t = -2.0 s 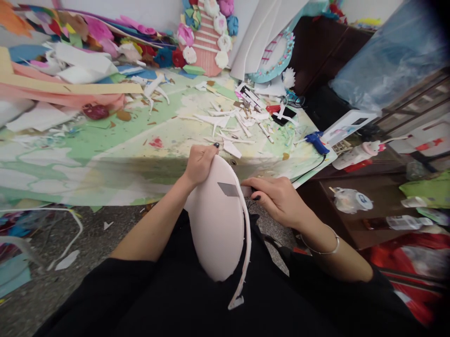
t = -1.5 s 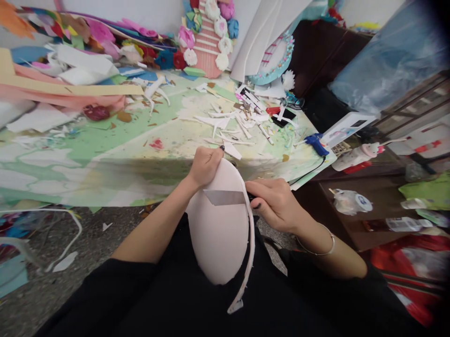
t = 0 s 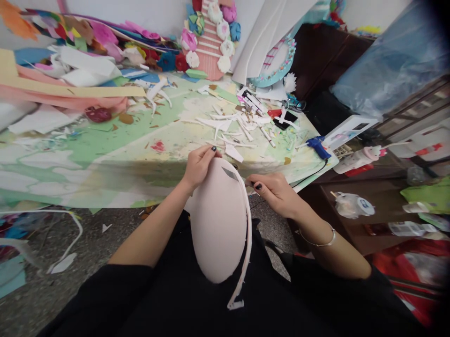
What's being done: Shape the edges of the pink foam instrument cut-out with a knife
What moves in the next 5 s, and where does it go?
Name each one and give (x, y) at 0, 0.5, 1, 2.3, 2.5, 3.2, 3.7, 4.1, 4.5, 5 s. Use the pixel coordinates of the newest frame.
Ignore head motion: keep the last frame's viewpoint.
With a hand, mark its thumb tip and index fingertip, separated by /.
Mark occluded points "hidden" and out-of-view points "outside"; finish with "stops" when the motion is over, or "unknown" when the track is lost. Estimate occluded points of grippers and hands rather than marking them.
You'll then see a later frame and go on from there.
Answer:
pale pink foam instrument cut-out: (219, 223) (219, 230) (222, 235) (220, 236) (221, 235) (224, 236) (222, 236) (222, 237) (221, 237) (218, 247)
green and black utility knife: (247, 183) (243, 189) (244, 194) (244, 187) (242, 186) (244, 185) (246, 181) (247, 181) (248, 180) (255, 178)
left hand: (215, 148)/(219, 161) (209, 150)/(203, 168) (213, 152)/(206, 170) (212, 153)/(206, 171) (214, 153)/(208, 171) (216, 154)/(209, 170) (216, 153)/(205, 170) (215, 154)/(205, 171) (213, 148)/(202, 168) (207, 118)/(187, 155)
right hand: (253, 185)/(251, 194) (252, 192)/(242, 196) (257, 198)/(241, 196) (254, 189)/(245, 197) (252, 188)/(250, 199) (257, 184)/(256, 197) (253, 181)/(258, 196) (251, 180)/(248, 196) (254, 178)/(253, 194) (281, 188)/(261, 194)

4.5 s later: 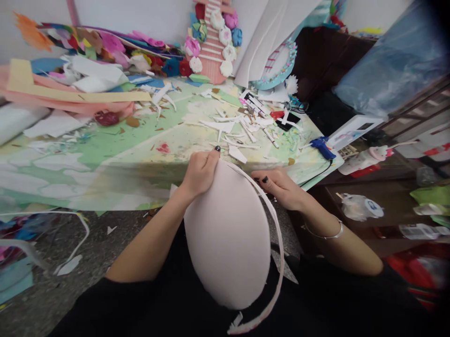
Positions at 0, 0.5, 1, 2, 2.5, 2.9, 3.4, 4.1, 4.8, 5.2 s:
pale pink foam instrument cut-out: (227, 237) (225, 246) (242, 258) (241, 230) (232, 193) (227, 189) (229, 189) (227, 189) stops
green and black utility knife: (253, 180) (262, 176) (292, 205) (284, 170) (275, 156) (258, 156) (255, 158) (257, 159) (258, 152) (255, 149)
left hand: (217, 148)/(207, 168) (214, 117)/(194, 154) (255, 116)/(229, 150) (259, 110)/(231, 141) (241, 88)/(245, 118) (226, 102)/(222, 131) (229, 112)/(219, 133) (225, 114)/(214, 135) (228, 112)/(217, 133) (228, 112)/(218, 134)
right hand: (260, 177)/(258, 193) (289, 185)/(267, 193) (344, 227)/(286, 208) (305, 171)/(288, 185) (291, 157)/(284, 173) (270, 154)/(266, 165) (270, 155)/(262, 166) (266, 152)/(261, 168) (267, 146)/(265, 163) (268, 147)/(265, 165)

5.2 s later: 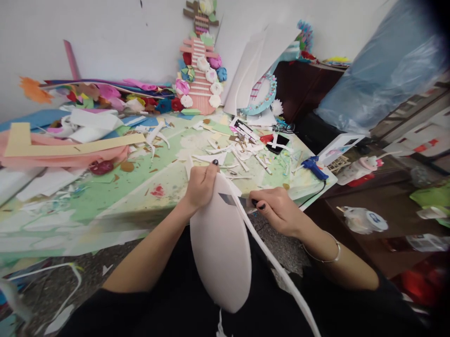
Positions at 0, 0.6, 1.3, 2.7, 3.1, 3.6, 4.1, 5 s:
pale pink foam instrument cut-out: (221, 242) (223, 241) (224, 241) (225, 240) (228, 240) (227, 241) (225, 241) (226, 228)
green and black utility knife: (246, 202) (242, 206) (244, 201) (246, 194) (242, 196) (242, 193) (240, 187) (247, 184)
left hand: (217, 163)/(209, 183) (219, 163)/(209, 183) (221, 163)/(209, 184) (216, 163)/(208, 183) (221, 164)/(213, 184) (219, 164)/(209, 184) (218, 163)/(209, 184) (200, 157)/(205, 171)
right hand: (257, 206)/(258, 214) (249, 204)/(253, 209) (251, 199)/(258, 208) (253, 192)/(257, 204) (252, 194)/(261, 204) (249, 189)/(258, 201) (247, 185)/(259, 198) (252, 181)/(259, 194)

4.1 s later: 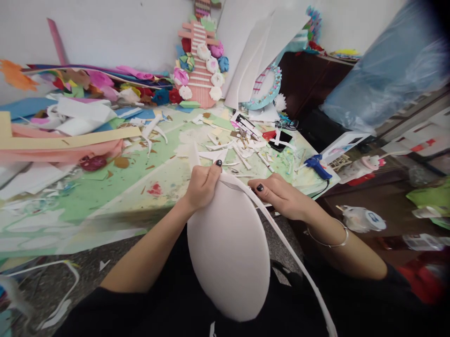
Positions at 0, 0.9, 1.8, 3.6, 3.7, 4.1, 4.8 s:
pale pink foam instrument cut-out: (229, 247) (228, 230) hidden (213, 243) (213, 243) (213, 245) (212, 246)
green and black utility knife: (245, 188) (253, 186) (259, 193) (232, 214) (232, 213) (235, 207) (232, 203)
left hand: (221, 162)/(210, 184) (201, 154)/(206, 169) unknown
right hand: (253, 187)/(265, 200) (259, 183)/(265, 197) (266, 191)/(267, 202) (242, 224)/(222, 204) (243, 221)/(222, 204) (241, 213)/(223, 202) (237, 207)/(223, 201)

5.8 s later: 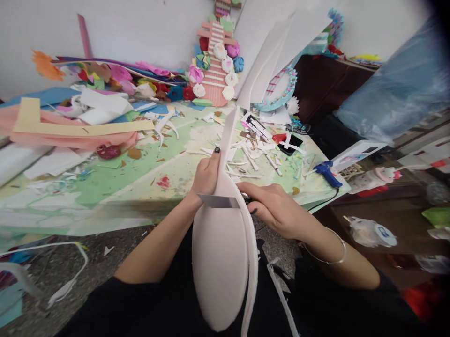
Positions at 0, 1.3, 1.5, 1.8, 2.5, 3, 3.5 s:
green and black utility knife: (234, 202) (240, 192) (242, 192) (243, 193) (243, 192) (246, 192) (241, 189)
left hand: (221, 147)/(217, 173) (219, 146)/(216, 173) (220, 146)/(217, 173) (221, 146)/(216, 173) (221, 144)/(212, 170) (229, 145)/(217, 171) (232, 146)/(221, 171)
right hand: (245, 209)/(229, 194) (245, 194)/(228, 186) (246, 194)/(229, 186) (248, 194)/(232, 187) (248, 193)/(234, 194) (251, 194)/(237, 192) (244, 191)/(232, 184)

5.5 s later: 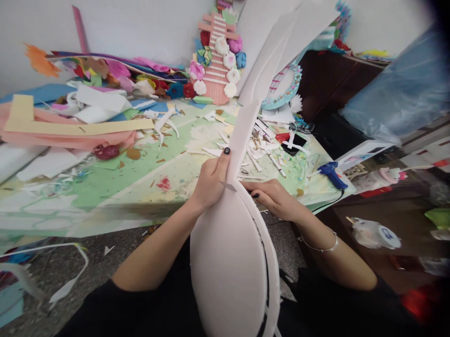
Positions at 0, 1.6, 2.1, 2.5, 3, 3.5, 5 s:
pale pink foam instrument cut-out: (229, 249) (226, 233) (224, 242) (218, 230) (230, 243) (234, 240) (235, 243)
green and black utility knife: (250, 194) (249, 180) (258, 178) (266, 177) (278, 175) (254, 169) (251, 177)
left hand: (234, 148)/(228, 175) (228, 141)/(228, 166) (235, 186)/(228, 187) (220, 176)/(211, 176) (239, 184)/(227, 183) (232, 163)/(218, 179) (233, 165)/(222, 181)
right hand: (251, 193)/(232, 184) (260, 199)/(256, 209) (260, 203)/(257, 211) unknown

